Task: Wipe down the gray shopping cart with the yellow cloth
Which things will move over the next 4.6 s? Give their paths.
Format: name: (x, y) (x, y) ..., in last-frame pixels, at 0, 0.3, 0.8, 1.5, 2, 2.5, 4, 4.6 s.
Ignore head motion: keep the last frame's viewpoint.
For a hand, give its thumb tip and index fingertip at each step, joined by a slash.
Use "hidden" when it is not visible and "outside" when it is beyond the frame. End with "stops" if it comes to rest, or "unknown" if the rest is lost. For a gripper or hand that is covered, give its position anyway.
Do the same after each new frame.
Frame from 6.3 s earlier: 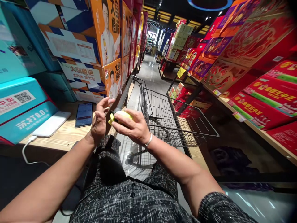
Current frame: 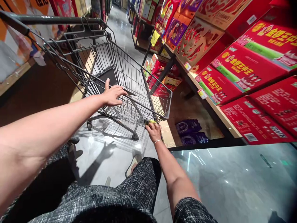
gray wire shopping cart: (116, 87) (118, 84) (118, 81) (120, 87) (116, 87) (107, 89) (90, 87) (85, 89)
yellow cloth: (151, 123) (146, 126) (160, 110) (143, 122) (113, 137) (127, 118) (100, 132) (106, 119)
left hand: (123, 102)/(127, 96) (121, 96)/(124, 92) (135, 111)/(141, 97) (125, 105)/(129, 97) (119, 115)/(121, 113) (99, 111)/(99, 114) (80, 117)/(88, 118) (73, 108)/(79, 115)
right hand: (150, 128)/(146, 127) (151, 131)/(146, 128) (159, 114)/(160, 108) (145, 126)/(143, 121) (116, 142)/(111, 140) (133, 119)/(124, 116) (98, 142)/(92, 143) (103, 132)/(95, 130)

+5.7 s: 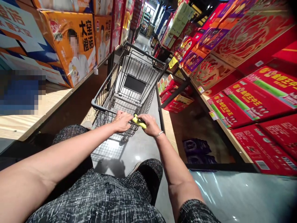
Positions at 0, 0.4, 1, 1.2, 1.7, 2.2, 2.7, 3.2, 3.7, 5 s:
gray wire shopping cart: (129, 94) (130, 98) (137, 104) (142, 106) (154, 113) (156, 119) (155, 122) (156, 123) (153, 125) (151, 122)
yellow cloth: (139, 121) (139, 129) (148, 120) (160, 112) (132, 127) (122, 139) (133, 125) (134, 125) (185, 140) (125, 134)
left hand: (129, 125)/(132, 121) (127, 133)/(132, 129) (128, 131)/(128, 130) (129, 126)/(125, 125) (128, 119)/(126, 121) (123, 111)/(118, 115) (124, 113)/(122, 115) (120, 121)/(115, 122) (123, 122)/(125, 117) (122, 120)/(126, 118)
right hand: (143, 124)/(137, 118) (143, 132)/(138, 128) (153, 121)/(147, 119) (162, 114)/(158, 110) (129, 136)/(128, 129) (118, 147)/(115, 146) (127, 136)/(122, 132) (137, 132)/(133, 125) (184, 149)/(185, 137) (122, 143)/(119, 141)

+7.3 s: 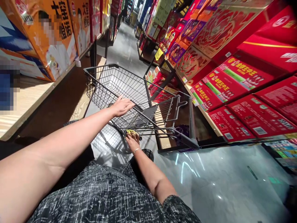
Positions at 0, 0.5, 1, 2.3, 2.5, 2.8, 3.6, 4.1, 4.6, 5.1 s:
gray wire shopping cart: (137, 104) (133, 103) (131, 103) (128, 100) (128, 100) (126, 96) (125, 93) (129, 95) (128, 93) (125, 91)
yellow cloth: (132, 133) (145, 113) (152, 119) (171, 99) (173, 96) (176, 98) (134, 117) (134, 112) (176, 104) (162, 104)
left hand: (133, 105)/(135, 106) (131, 100)/(134, 97) (129, 104)/(131, 101) (140, 114)/(140, 121) (136, 113)/(132, 118) (123, 107)/(126, 107) (114, 95)/(113, 86) (138, 111)/(137, 89) (132, 117)/(133, 110) (107, 99)/(106, 94)
right hand: (128, 138)/(126, 137) (143, 118)/(141, 111) (150, 126)/(146, 123) unknown

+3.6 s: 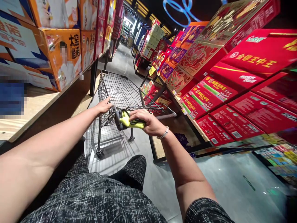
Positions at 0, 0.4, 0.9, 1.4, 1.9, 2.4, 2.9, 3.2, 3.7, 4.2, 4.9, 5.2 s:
gray wire shopping cart: (123, 102) (127, 103) (125, 102) (123, 100) (119, 103) (125, 107) (129, 113) (129, 115) (125, 111) (127, 110) (124, 109) (122, 106)
yellow cloth: (130, 121) (131, 117) (166, 112) (154, 111) (145, 117) (148, 118) (147, 118) (139, 117) (129, 113) (122, 110) (107, 86) (115, 118)
left hand: (112, 103)/(112, 96) (134, 115)/(133, 98) (128, 122)/(130, 116) (107, 107)/(106, 102) (94, 92)/(91, 74) (124, 115)/(121, 115) (135, 140)/(133, 127) (118, 124)/(118, 119) (94, 101)/(99, 99) (103, 95)/(100, 95) (93, 86)/(93, 66) (93, 82)/(94, 65)
right hand: (138, 123)/(131, 121) (131, 132)/(128, 117) (167, 113)/(166, 111) (156, 113)/(154, 111) (147, 122)/(143, 115) (147, 122)/(145, 115) (150, 122)/(147, 117) (140, 120)/(139, 115) (129, 117)/(127, 113) (125, 114)/(122, 108) (108, 92)/(106, 90) (115, 117)/(115, 119)

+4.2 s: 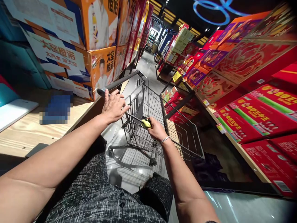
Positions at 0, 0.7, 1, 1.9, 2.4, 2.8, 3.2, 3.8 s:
gray wire shopping cart: (152, 124) (148, 121) (146, 118) (149, 119) (151, 119) (148, 117) (150, 120) (150, 123)
yellow cloth: (146, 123) (133, 95) (136, 127) (152, 107) (163, 95) (149, 126) (131, 128) (137, 134)
left hand: (130, 107)/(127, 106) (121, 96)/(123, 78) (121, 93)/(124, 77) (124, 88)/(126, 72) (139, 105)/(142, 101) (138, 103)/(140, 102) (139, 100)/(141, 100) (135, 96)/(138, 90)
right hand: (148, 127)/(146, 121) (133, 101)/(131, 99) (136, 126)/(136, 128) (155, 111)/(152, 108) (160, 101)/(158, 99) (149, 130)/(147, 127) (129, 126)/(128, 123) (141, 139)/(137, 137)

